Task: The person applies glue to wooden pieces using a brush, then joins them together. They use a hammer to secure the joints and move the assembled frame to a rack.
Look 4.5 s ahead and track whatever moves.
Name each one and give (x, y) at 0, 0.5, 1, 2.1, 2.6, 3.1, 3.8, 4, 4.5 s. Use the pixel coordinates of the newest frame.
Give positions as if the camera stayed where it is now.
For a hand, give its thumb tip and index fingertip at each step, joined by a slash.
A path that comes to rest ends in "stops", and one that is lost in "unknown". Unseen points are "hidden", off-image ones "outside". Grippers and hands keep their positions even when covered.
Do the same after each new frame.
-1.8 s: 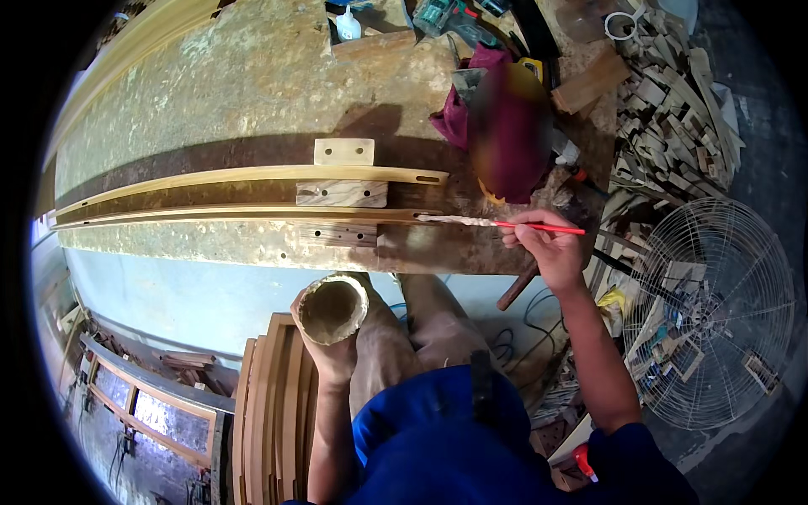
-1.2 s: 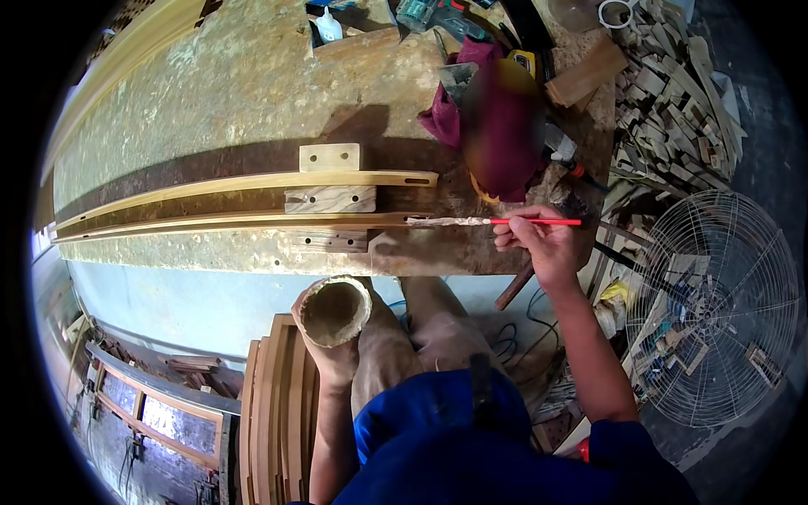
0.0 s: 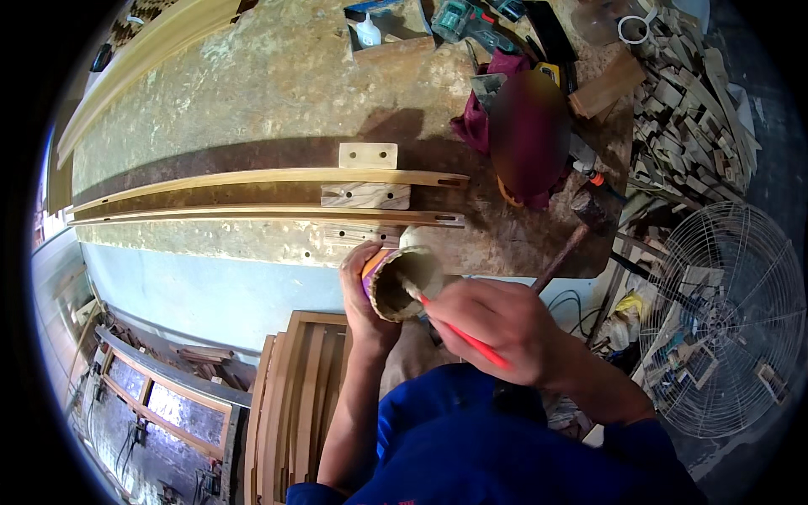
purple paper glue cup: (400, 284) (377, 276) (352, 277) hidden (356, 291) (356, 292) (308, 308) (225, 320) (130, 326)
red-handled glue brush: (447, 323) (482, 271) (530, 205) (523, 210) (525, 215) (531, 222) (341, 377) (184, 373) (83, 332)
left hand: (410, 282)/(374, 249) (389, 276)/(352, 247) (378, 283)/(337, 256) unknown
right hand: (450, 318)/(441, 312) (508, 264)/(501, 265) (552, 208)/(547, 207) (546, 212)/(542, 215) (547, 217)/(541, 224) (554, 222)/(548, 230) (355, 392)/(352, 378) (190, 369)/(174, 365) (83, 332)/(83, 333)

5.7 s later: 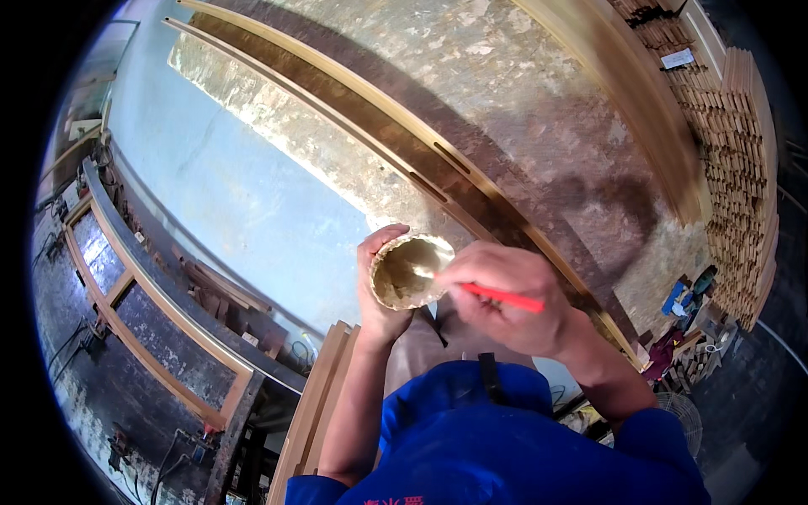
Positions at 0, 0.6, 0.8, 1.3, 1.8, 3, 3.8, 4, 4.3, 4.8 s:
purple paper glue cup: (410, 271) (373, 256) (367, 267) (370, 272) (390, 260) (368, 257) (373, 258) (367, 260) (366, 255) (343, 215)
red-handled glue brush: (470, 288) (522, 230) (506, 199) (471, 234) (420, 270) (505, 227) (472, 207) (491, 218) (495, 218) (357, 215)
left hand: (436, 279)/(397, 234) (390, 263)/(357, 228) (384, 272)/(355, 241) (388, 276)/(356, 246) (420, 272)/(379, 228) (389, 270)/(360, 238) (392, 270)/(364, 236) (386, 273)/(361, 239) (381, 268)/(357, 236) (367, 238)/(344, 177)
right hand: (456, 286)/(447, 278) (568, 224)/(551, 222) (526, 201)/(518, 197) (478, 244)/(475, 235) (414, 265)/(412, 261) (525, 234)/(517, 232) (481, 216)/(479, 207) (499, 226)/(498, 217) (506, 230)/(506, 219) (353, 221)/(353, 206)

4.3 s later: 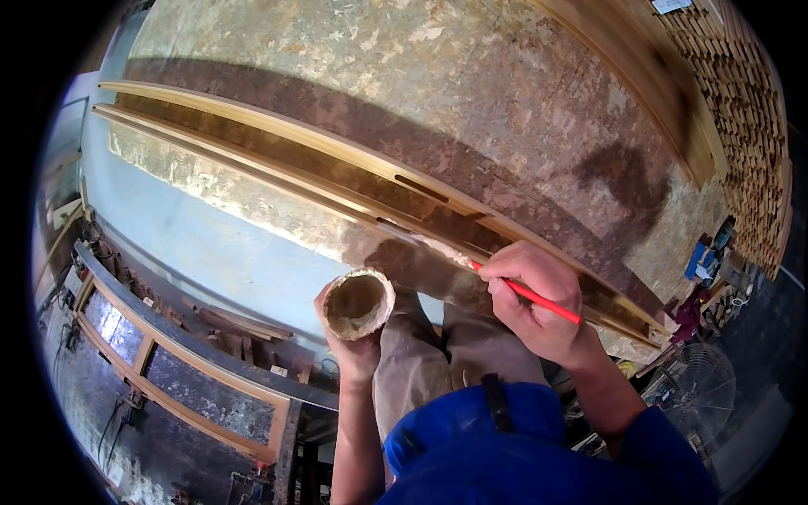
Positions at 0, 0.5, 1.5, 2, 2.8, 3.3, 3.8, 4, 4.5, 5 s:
purple paper glue cup: (357, 304) (312, 293) (284, 277) (264, 271) (282, 270) (300, 291) (302, 277) (303, 265) (295, 277) (296, 279)
red-handled glue brush: (485, 270) (311, 340) (440, 342) (482, 244) (411, 378) (366, 345) (417, 350) (434, 334) (487, 253) (482, 269)
left hand: (377, 314)/(343, 285) (345, 312)/(301, 249) (297, 310)/(270, 234) (278, 286)/(259, 241) (294, 288)/(267, 230) (317, 308)/(285, 244) (310, 281)/(283, 233) (310, 276)/(284, 221) (301, 284)/(280, 234) (301, 284)/(281, 235)
right hand: (501, 281)/(499, 273) (310, 343)/(302, 334) (492, 358)/(482, 350) (506, 256)/(499, 256) (416, 384)/(423, 381) (366, 350)/(363, 343) (441, 357)/(435, 352) (481, 344)/(472, 334) (509, 269)/(503, 268) (504, 286)/(498, 282)

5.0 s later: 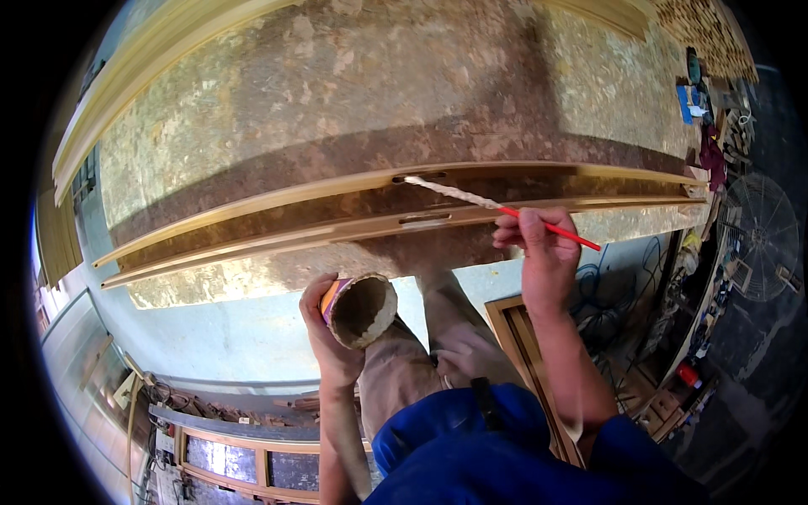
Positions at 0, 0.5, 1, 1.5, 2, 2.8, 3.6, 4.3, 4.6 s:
purple paper glue cup: (360, 311) (361, 313) (362, 315) (358, 319) (265, 348) (127, 378) (115, 337) (130, 343) (129, 341)
red-handled glue brush: (504, 210) (513, 207) (522, 208) (513, 190) (223, 443) (95, 392) (81, 310) (92, 295) (86, 288)
left hand: (367, 313)/(328, 282) (368, 316)/(330, 283) (368, 317)/(332, 285) (372, 326)/(327, 292) (280, 351)/(227, 324) (131, 376)/(116, 363) (118, 335)/(109, 332) (134, 342)/(124, 336) (133, 341)/(123, 334)
right hand: (529, 212)/(523, 213) (544, 210)/(535, 217) (552, 209)/(543, 219) (517, 187)/(518, 193) (242, 449)/(212, 448) (96, 393)/(95, 392) (70, 295)/(73, 298) (93, 296)/(90, 294) (87, 291)/(85, 287)

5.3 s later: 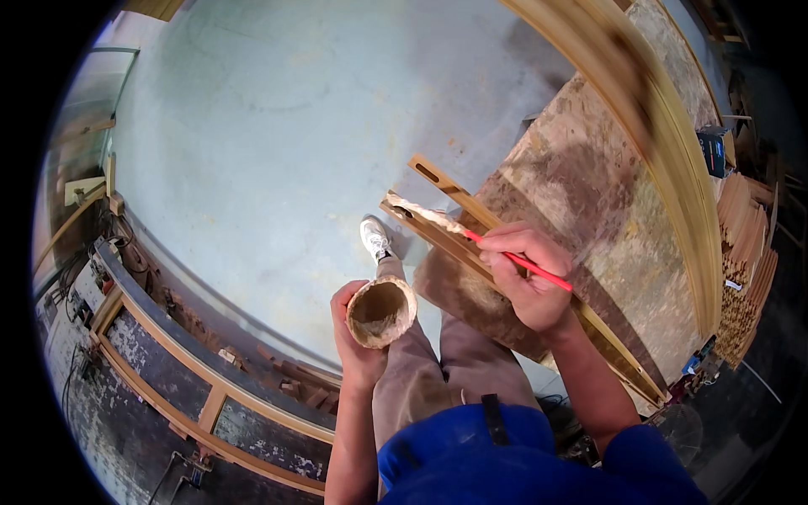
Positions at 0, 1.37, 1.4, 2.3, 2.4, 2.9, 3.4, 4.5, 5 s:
purple paper glue cup: (381, 312) (377, 309) (379, 310) (357, 295) (355, 294) (345, 291) (330, 288) (337, 287) (341, 289)
red-handled glue brush: (475, 237) (462, 320) (461, 320) (503, 220) (497, 225) (483, 241) (491, 242) (482, 252) (473, 250)
left hand: (398, 320)/(364, 285) (400, 311)/(359, 268) (399, 310)/(360, 268) (370, 310)/(334, 262) (368, 309)/(334, 262) (359, 305)/(328, 257) (345, 301)/(316, 252) (349, 303)/(323, 253) (352, 307)/(326, 258)
right hand: (503, 254)/(498, 248) (465, 319)/(466, 316) (460, 322)/(461, 318) (519, 235)/(516, 233) (508, 239)/(508, 240) (502, 257)/(500, 260) (515, 259)/(510, 268) (511, 267)/(504, 275) (499, 258)/(497, 271)

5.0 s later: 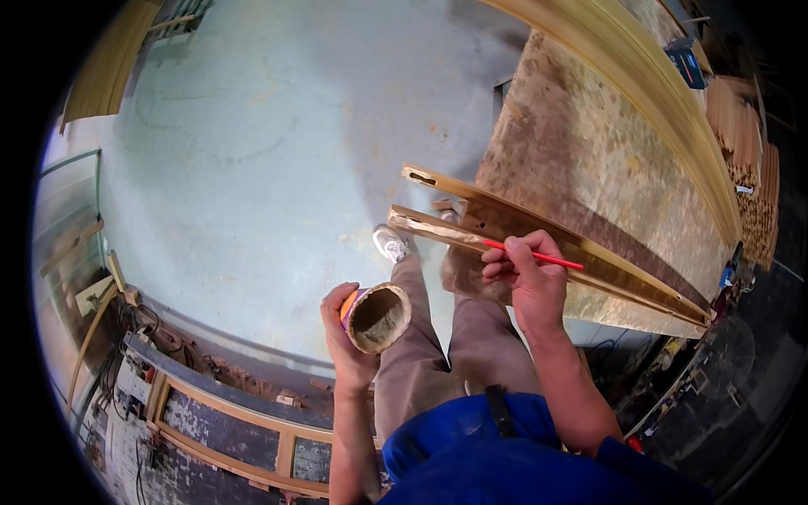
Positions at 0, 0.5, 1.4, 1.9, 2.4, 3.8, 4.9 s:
purple paper glue cup: (376, 317) (387, 320) (724, 373) (723, 280) stops
red-handled glue brush: (487, 242) (537, 265) (730, 394) (730, 294) stops
short wide wooden board: hidden hidden hidden hidden hidden (775, 282) (699, 276)
left hand: (390, 325)/(351, 288) (400, 327)/(360, 291) (688, 344)/(695, 329) (700, 264)/(700, 251) (674, 297)/(681, 287) (724, 315)/(724, 299) (695, 283)/(701, 272)
right hand: (514, 239)/(516, 251) (564, 264)/(561, 274) (700, 393)/(710, 380) (706, 356)/(704, 355) (765, 269)/(764, 271) (772, 297)/(770, 295) (728, 295)/(730, 293)

